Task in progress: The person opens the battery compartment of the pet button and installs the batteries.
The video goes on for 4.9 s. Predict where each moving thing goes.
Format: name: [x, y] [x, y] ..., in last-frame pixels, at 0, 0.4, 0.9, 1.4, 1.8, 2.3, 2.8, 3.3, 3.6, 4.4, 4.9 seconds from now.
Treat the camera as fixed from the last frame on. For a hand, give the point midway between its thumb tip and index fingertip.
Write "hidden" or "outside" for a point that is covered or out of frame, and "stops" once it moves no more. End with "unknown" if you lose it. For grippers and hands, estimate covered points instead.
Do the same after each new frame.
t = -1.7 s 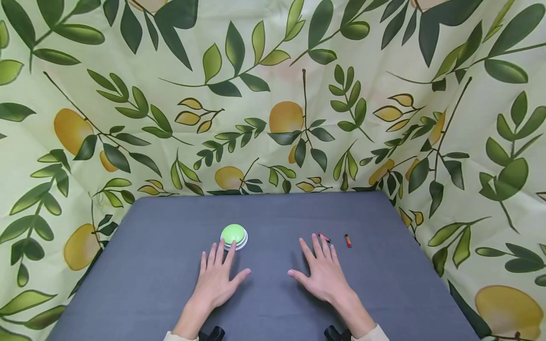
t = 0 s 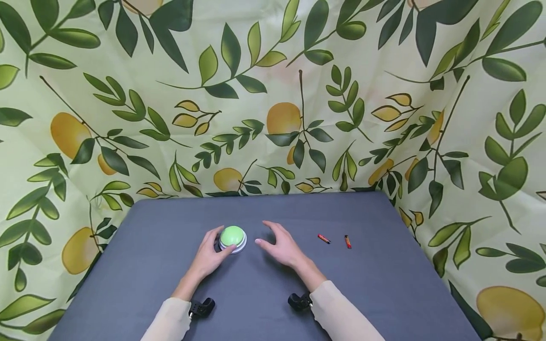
green and white pet button: [233, 238] [232, 238] [233, 237] [236, 240] [239, 241] [242, 241] [249, 239] [260, 239] [267, 241] [273, 241] [276, 243]
left hand: [230, 238] [230, 237] [231, 239] [235, 242] [237, 243] [239, 243] [246, 241] [258, 242] [265, 242] [271, 242] [271, 242]
right hand: [262, 232] [254, 232] [244, 235] [242, 241] [245, 241] [250, 241] [256, 240] [268, 241] [275, 243] [283, 246] [284, 247]

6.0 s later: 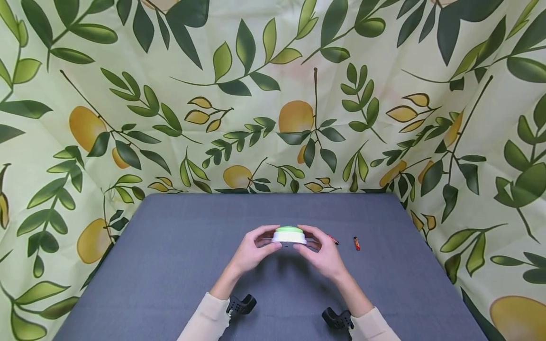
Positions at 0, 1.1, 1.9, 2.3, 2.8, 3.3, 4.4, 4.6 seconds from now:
left hand: [283, 238] [282, 240] [290, 249] stops

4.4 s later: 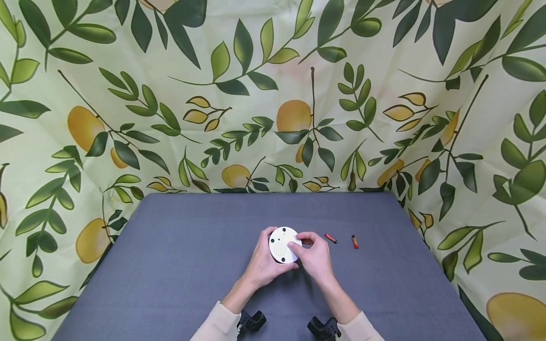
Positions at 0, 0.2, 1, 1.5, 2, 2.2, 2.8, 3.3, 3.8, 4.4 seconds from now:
right hand: [295, 242] [296, 243] [298, 239] [299, 238] [301, 236] [304, 235] [308, 235] [303, 241] [303, 236] [303, 234]

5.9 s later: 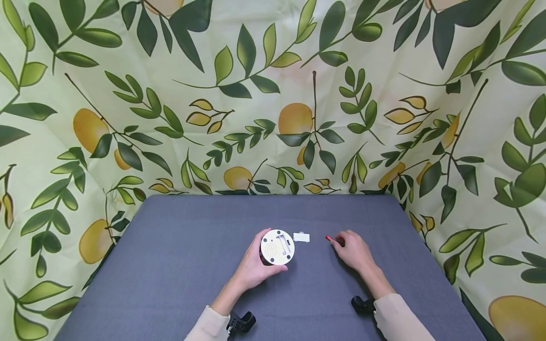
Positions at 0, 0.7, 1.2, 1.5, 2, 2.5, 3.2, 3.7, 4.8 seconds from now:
red and black battery: [332, 240] [331, 239] [331, 238] [329, 235] [324, 233] [315, 230] [301, 232] [293, 234] [289, 245]
right hand: [338, 244] [338, 244] [339, 237] [337, 235] [332, 232] [324, 228] [309, 229] [302, 231] [291, 239]

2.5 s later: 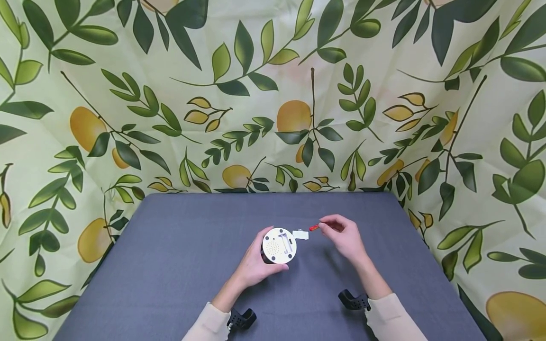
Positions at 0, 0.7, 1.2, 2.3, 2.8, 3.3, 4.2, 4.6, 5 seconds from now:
red and black battery: [314, 228] [300, 230] [292, 232] [288, 243] [288, 248] stops
right hand: [323, 226] [308, 227] [300, 229] [290, 237] [287, 242] [288, 239] stops

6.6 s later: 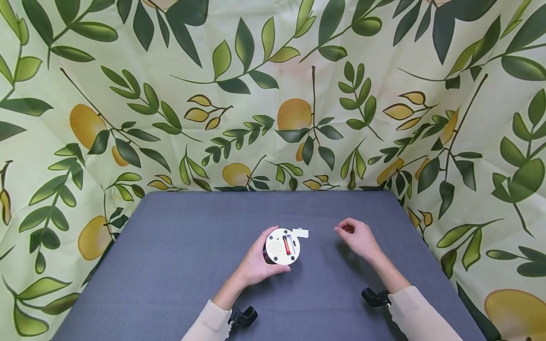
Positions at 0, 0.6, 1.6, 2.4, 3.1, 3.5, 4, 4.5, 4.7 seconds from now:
red and black battery: [353, 240] [353, 240] [352, 241] [352, 242] [340, 239] [332, 238] [323, 238] [314, 242] [311, 242]
right hand: [340, 231] [353, 232] [353, 238] [354, 236] [342, 232] [333, 232] [324, 232] [315, 235] [312, 236]

